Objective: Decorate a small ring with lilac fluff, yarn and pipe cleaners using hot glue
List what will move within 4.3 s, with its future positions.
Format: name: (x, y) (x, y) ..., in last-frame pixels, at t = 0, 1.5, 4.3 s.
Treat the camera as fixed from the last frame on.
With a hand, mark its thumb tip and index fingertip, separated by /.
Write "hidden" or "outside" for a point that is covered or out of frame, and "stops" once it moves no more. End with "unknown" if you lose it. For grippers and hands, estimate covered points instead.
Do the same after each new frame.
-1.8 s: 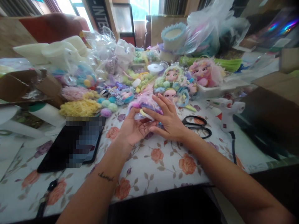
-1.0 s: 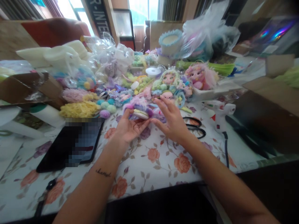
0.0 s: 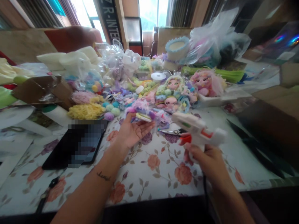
ring decorated with lilac fluff and yarn: (144, 113) (146, 112) (84, 96)
white hot glue gun: (199, 134) (176, 137) (228, 123)
left hand: (136, 112)/(147, 115) (142, 113)/(148, 115) (60, 90)/(89, 96)
right hand: (187, 142)/(183, 139) (164, 145)/(165, 160) (217, 126)/(228, 136)

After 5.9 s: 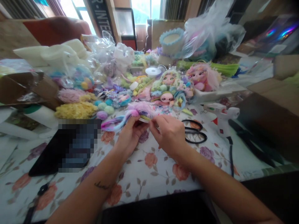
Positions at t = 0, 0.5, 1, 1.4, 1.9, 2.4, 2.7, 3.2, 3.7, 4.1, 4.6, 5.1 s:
left hand: (140, 116)/(140, 116) (140, 117)/(142, 115) (137, 116)/(144, 114) (137, 116)/(144, 114) (138, 115)/(143, 114) (138, 114)/(144, 116) (138, 114)/(144, 114) (139, 114)/(144, 113) (148, 121)/(142, 118) (148, 120)/(141, 115) (146, 120)/(133, 109) (146, 123)/(135, 111)
right hand: (152, 121)/(153, 127) (153, 120)/(153, 124) (152, 121)/(153, 126) (154, 121)/(155, 125) (153, 121)/(156, 125) (153, 121)/(156, 124) (153, 120)/(158, 124) (152, 120)/(158, 125) (149, 122)/(155, 128) (148, 123)/(154, 128) (148, 119)/(153, 120) (153, 116)/(155, 121)

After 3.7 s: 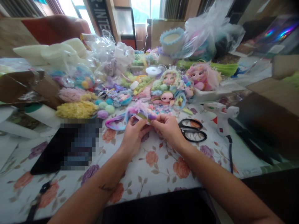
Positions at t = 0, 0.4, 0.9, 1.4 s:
left hand: (149, 119)/(143, 116) (149, 119)/(142, 113) (147, 119)/(134, 107) (147, 122)/(136, 110)
right hand: (150, 121)/(156, 126) (149, 121)/(155, 126) (150, 117)/(154, 119) (154, 115)/(156, 120)

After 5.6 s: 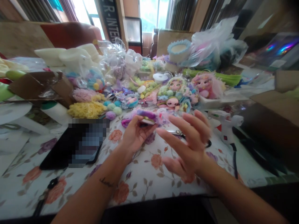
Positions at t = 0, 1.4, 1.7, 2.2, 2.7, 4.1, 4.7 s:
white hot glue gun: (227, 124) (227, 124) (227, 124) (227, 124) (227, 124) hidden (182, 129)
left hand: (144, 118)/(144, 118) (147, 121)/(150, 120) (147, 121)/(149, 121) (147, 120)/(151, 120) (145, 120)/(152, 120) (135, 115)/(139, 114) (138, 116)/(144, 116)

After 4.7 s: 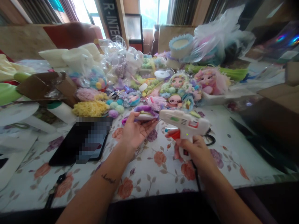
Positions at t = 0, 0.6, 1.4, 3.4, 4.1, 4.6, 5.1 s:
ring decorated with lilac fluff and yarn: (148, 110) (151, 110) (150, 111) (151, 111) (153, 112) (153, 113) (154, 114)
white hot glue gun: (185, 125) (175, 128) (178, 130) (233, 119) stops
left hand: (140, 114)/(146, 113) (144, 115)/(148, 116) (143, 114)/(148, 114) (149, 114)/(147, 116) (151, 116)/(149, 119) (150, 117)/(149, 117) (153, 120)/(152, 119)
right hand: (176, 139)/(171, 139) (164, 137)/(163, 147) (167, 139)/(167, 151) (151, 117)/(160, 106) (156, 117)/(165, 109) unknown

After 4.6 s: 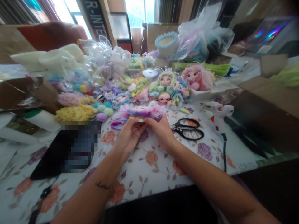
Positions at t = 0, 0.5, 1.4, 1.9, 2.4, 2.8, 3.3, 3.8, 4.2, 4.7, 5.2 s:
ring decorated with lilac fluff and yarn: (141, 113) (142, 114) (132, 109) (127, 106) (133, 111) (129, 109) (128, 109) (128, 109) (126, 110) (129, 108) (128, 109)
black-handled scissors: (184, 129) (184, 129) (184, 129) (184, 129) (181, 125) (178, 119) stops
left hand: (139, 117)/(137, 118) (142, 120)/(140, 119) (127, 115)/(129, 114) (123, 114)/(123, 111) (129, 116)/(129, 114) (126, 114)/(126, 113) (125, 114)/(128, 114) stops

